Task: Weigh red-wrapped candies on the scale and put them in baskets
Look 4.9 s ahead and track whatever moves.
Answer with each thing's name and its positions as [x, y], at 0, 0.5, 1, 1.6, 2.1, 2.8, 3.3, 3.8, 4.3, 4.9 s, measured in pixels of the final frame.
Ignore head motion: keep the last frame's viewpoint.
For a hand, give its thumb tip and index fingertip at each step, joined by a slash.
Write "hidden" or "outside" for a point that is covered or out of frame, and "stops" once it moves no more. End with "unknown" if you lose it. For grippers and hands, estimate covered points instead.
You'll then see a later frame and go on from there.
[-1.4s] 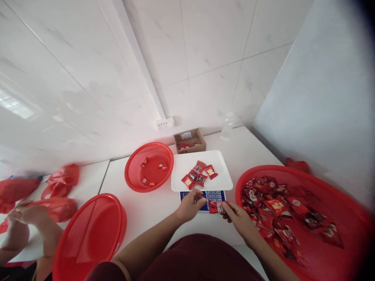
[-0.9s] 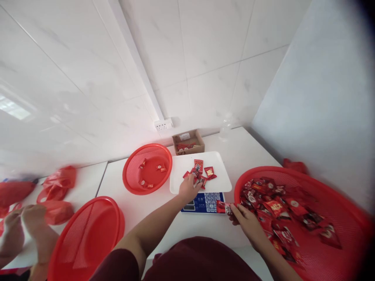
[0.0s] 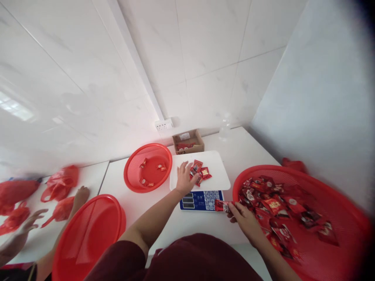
red plastic basket: [148, 167] [148, 167] [148, 167] [148, 167] [148, 167] [148, 167] [131, 168] [117, 190] [94, 227] [94, 227]
red plastic basket: [90, 238] [90, 238] [90, 238] [90, 238] [90, 238] [103, 223] [135, 231] [135, 231] [142, 176] [141, 177]
left hand: [197, 173]/[193, 164] [175, 206]/[172, 197] [181, 209]/[180, 198] [128, 197]/[132, 185] [119, 196]/[132, 183] [132, 204]/[142, 187] [133, 191]/[129, 190] unknown

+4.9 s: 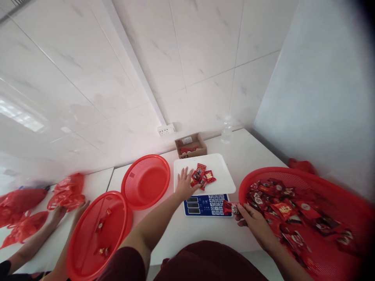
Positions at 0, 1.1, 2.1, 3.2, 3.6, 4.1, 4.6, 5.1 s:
red and white candy packet: [230, 208] [230, 209] [231, 208] [197, 162] stops
red candy with yellow label: [209, 177] [209, 177] [190, 169] hidden hidden hidden hidden hidden
handful of red-wrapped candies: [197, 179] [152, 174] [148, 184] stops
large red-orange candy packet: hidden hidden hidden [282, 208] [275, 211] [326, 224] [299, 208] [210, 182]
handful of red and white candies: hidden hidden hidden hidden hidden [311, 229] [287, 218] [197, 194]
left hand: [198, 184]/[192, 170] [159, 170]/[159, 170] [192, 169]/[192, 168] [181, 198]/[178, 187] [195, 206]/[195, 195] [198, 213]/[199, 201] [227, 225]/[225, 206] [196, 184]/[198, 186]
right hand: [235, 205]/[234, 210] [235, 205]/[233, 209] [236, 204]/[234, 209] [281, 213]/[292, 204] [282, 240]/[278, 214] [301, 227]/[301, 220] [275, 213]/[276, 207] [203, 185]/[202, 184]

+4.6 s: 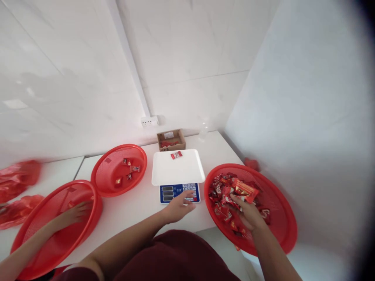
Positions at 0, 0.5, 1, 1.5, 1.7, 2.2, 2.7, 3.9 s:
large red-orange candy packet: [245, 190] [185, 171] [189, 178] [186, 171] [183, 165] [189, 170] [180, 165] [186, 165]
handful of red and white candies: [237, 197] [173, 181] [166, 170] [166, 170] [166, 170] [166, 170] [166, 170] [170, 167]
left hand: [195, 205]/[195, 191] [173, 173]/[175, 175] [161, 169]/[162, 168] [145, 196]/[150, 198] [147, 196]/[151, 197] [155, 194]/[156, 195] [156, 196]/[158, 197] [144, 198]/[146, 199]
right hand: [230, 194]/[231, 191] [179, 173]/[178, 174] [184, 180]/[185, 180] [183, 172]/[184, 180] [181, 167]/[181, 173] [186, 170]/[188, 177] [190, 172]/[191, 168] [167, 168]/[167, 162]

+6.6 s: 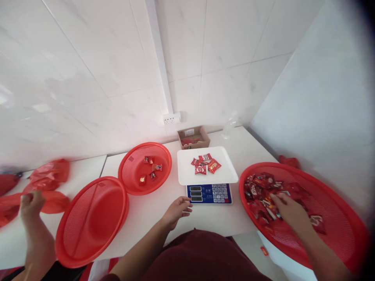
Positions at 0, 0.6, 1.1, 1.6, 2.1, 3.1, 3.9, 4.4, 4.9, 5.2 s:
small dark red candy: hidden [209, 201] [205, 167] [200, 153] [200, 153] [200, 153] [200, 153] [200, 153] [202, 151] [210, 173]
left hand: [192, 201]/[191, 201] [213, 203]/[208, 207] [208, 170]/[207, 168] [219, 165]/[211, 156] [217, 163]/[209, 153] [181, 212]/[178, 198] [180, 199]/[181, 189] [199, 163]/[201, 158] [202, 155]/[205, 153] [209, 174]/[210, 172]

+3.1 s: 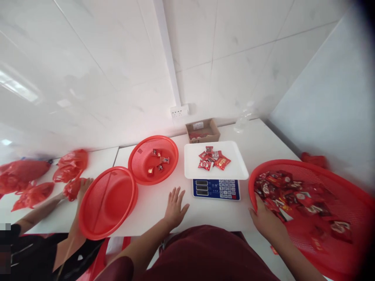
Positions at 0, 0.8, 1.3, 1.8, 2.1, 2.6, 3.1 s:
small dark red candy: [209, 149] [209, 149] [209, 149] [210, 146] [217, 168] [210, 206] [206, 210]
left hand: [186, 203]/[184, 191] [185, 191]/[186, 182] [206, 157]/[209, 152] [210, 150]/[214, 147] [215, 169]/[217, 167] [216, 211]/[216, 209] [207, 205]/[203, 207]
right hand: [253, 206]/[257, 195] [263, 209]/[261, 209] [261, 210]/[261, 204] unknown

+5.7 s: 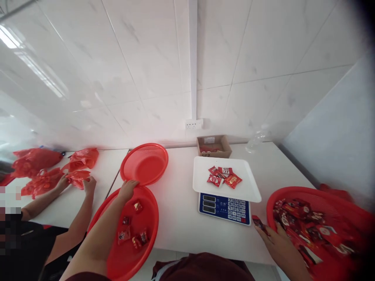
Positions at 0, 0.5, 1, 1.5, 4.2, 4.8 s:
red plastic basket: [144, 164] [167, 163] [172, 160] stops
red plastic basket: [123, 232] [122, 207] stops
handful of red-wrapped candies: [136, 230] [122, 210] [122, 210] [122, 210] hidden hidden
large red-orange candy packet: [233, 180] [233, 180] [233, 180] [233, 180] [177, 172] [181, 171]
handful of red and white candies: [215, 178] [215, 178] [215, 178] [217, 175] [162, 169] [162, 169]
left hand: [133, 189]/[141, 182] [175, 183]/[178, 178] [197, 178]/[196, 170] [234, 184]/[228, 166] [185, 177]/[184, 173] [215, 200]/[217, 194]

